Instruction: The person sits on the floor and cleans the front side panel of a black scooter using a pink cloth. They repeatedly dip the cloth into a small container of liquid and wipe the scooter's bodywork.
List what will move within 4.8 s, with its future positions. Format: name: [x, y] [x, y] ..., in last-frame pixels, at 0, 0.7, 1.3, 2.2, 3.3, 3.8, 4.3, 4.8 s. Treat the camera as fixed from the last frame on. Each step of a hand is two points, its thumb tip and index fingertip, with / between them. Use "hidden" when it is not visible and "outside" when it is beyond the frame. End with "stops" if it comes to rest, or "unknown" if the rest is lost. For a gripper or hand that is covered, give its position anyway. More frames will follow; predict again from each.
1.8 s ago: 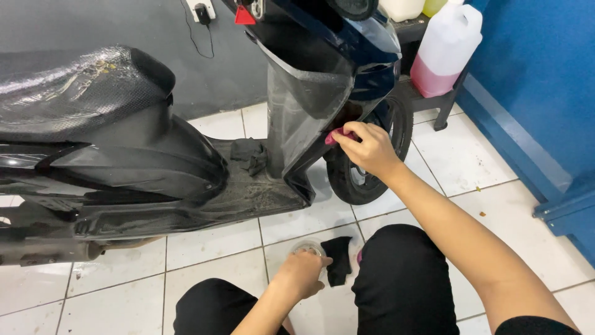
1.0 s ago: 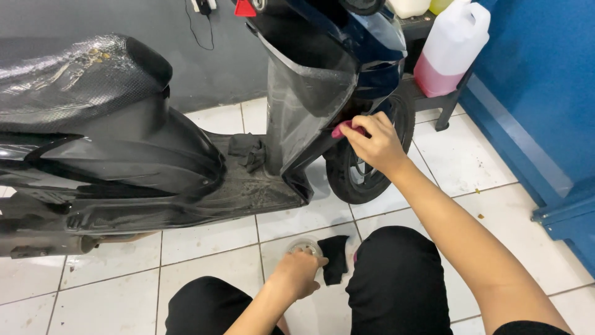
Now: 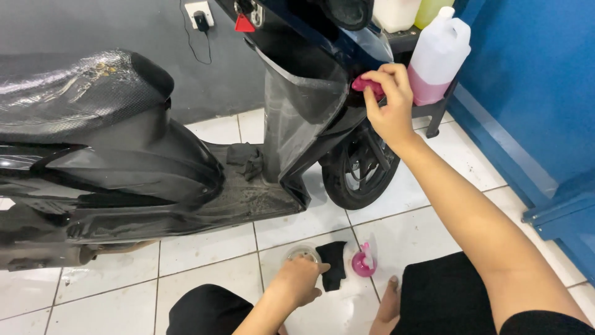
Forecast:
pink cloth: [366, 86] [370, 67] [360, 66] [325, 148] [307, 199] [311, 201] [309, 199] [312, 204]
right hand: [369, 82]/[364, 76] [370, 64]/[365, 56] [363, 64]/[357, 59] [327, 147]/[325, 144] [307, 200]/[305, 199] [307, 201]/[308, 202] [305, 196]/[306, 201] [309, 204]/[309, 203]

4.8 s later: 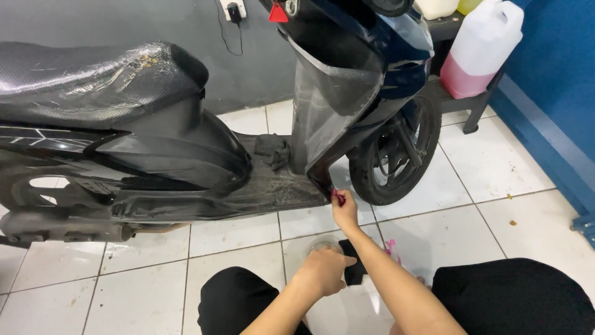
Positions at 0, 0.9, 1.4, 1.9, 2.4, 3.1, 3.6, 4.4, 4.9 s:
pink cloth: [337, 196] [343, 157] [375, 130] [406, 90] [408, 78] [408, 82] [409, 82] [410, 82] [402, 85]
right hand: [334, 196]/[335, 196] [339, 154]/[341, 154] [374, 128]/[374, 124] [406, 88]/[401, 80] [405, 73]/[403, 72] [406, 82]/[406, 73] [409, 78]/[401, 76] [407, 81]/[407, 70] [406, 88]/[397, 82]

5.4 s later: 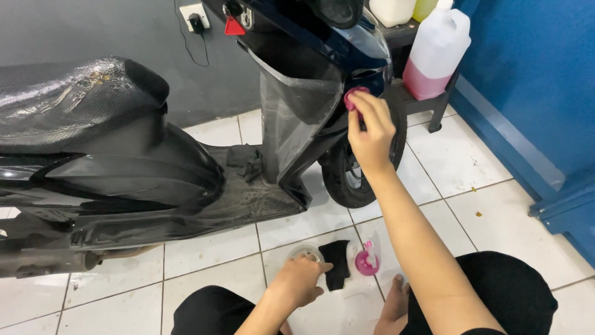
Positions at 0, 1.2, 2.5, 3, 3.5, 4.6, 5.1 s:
pink cloth: [354, 98] [352, 126] [338, 120] [358, 116] [368, 99] [369, 91] [389, 78]
right hand: [354, 103]/[350, 96] [352, 127]/[349, 122] [337, 124]/[333, 121] [360, 117]/[356, 112] [370, 100]/[369, 92] [365, 90]/[361, 83] [385, 76]/[389, 72]

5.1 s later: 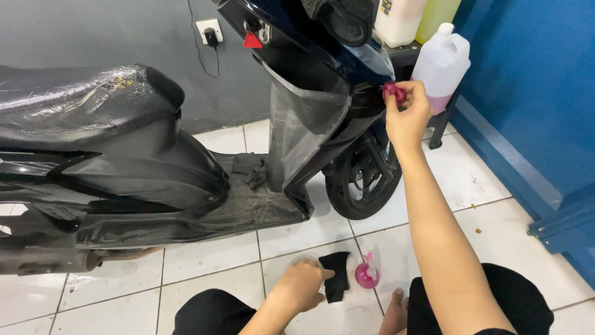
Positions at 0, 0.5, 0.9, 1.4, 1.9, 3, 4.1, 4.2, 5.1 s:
pink cloth: [393, 93] [377, 86] [391, 80] [399, 84] [375, 91] [356, 122] [349, 144] [368, 130] [354, 133]
right hand: [389, 91]/[393, 87] [372, 86]/[378, 80] [385, 78]/[389, 74] [395, 83]/[401, 81] [370, 90]/[378, 89] [355, 122]/[356, 115] [347, 143]/[349, 141] [363, 130]/[365, 127] [352, 132]/[353, 129]

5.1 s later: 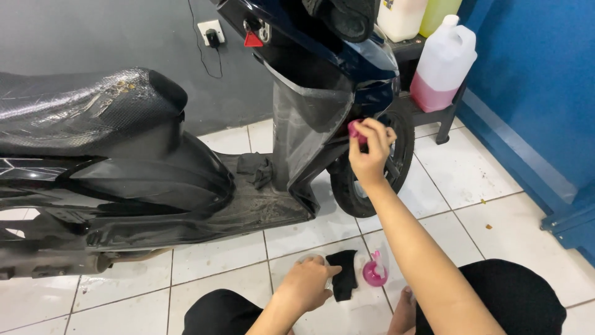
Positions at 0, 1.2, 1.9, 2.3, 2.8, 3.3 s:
pink cloth: [357, 131] [338, 146] [348, 144] [371, 130] [378, 124] [339, 153]
right hand: [355, 130]/[356, 126] [332, 145]/[341, 140] [344, 142]/[347, 140] [367, 125]/[371, 125] [382, 120]/[385, 119] [334, 149]/[338, 149]

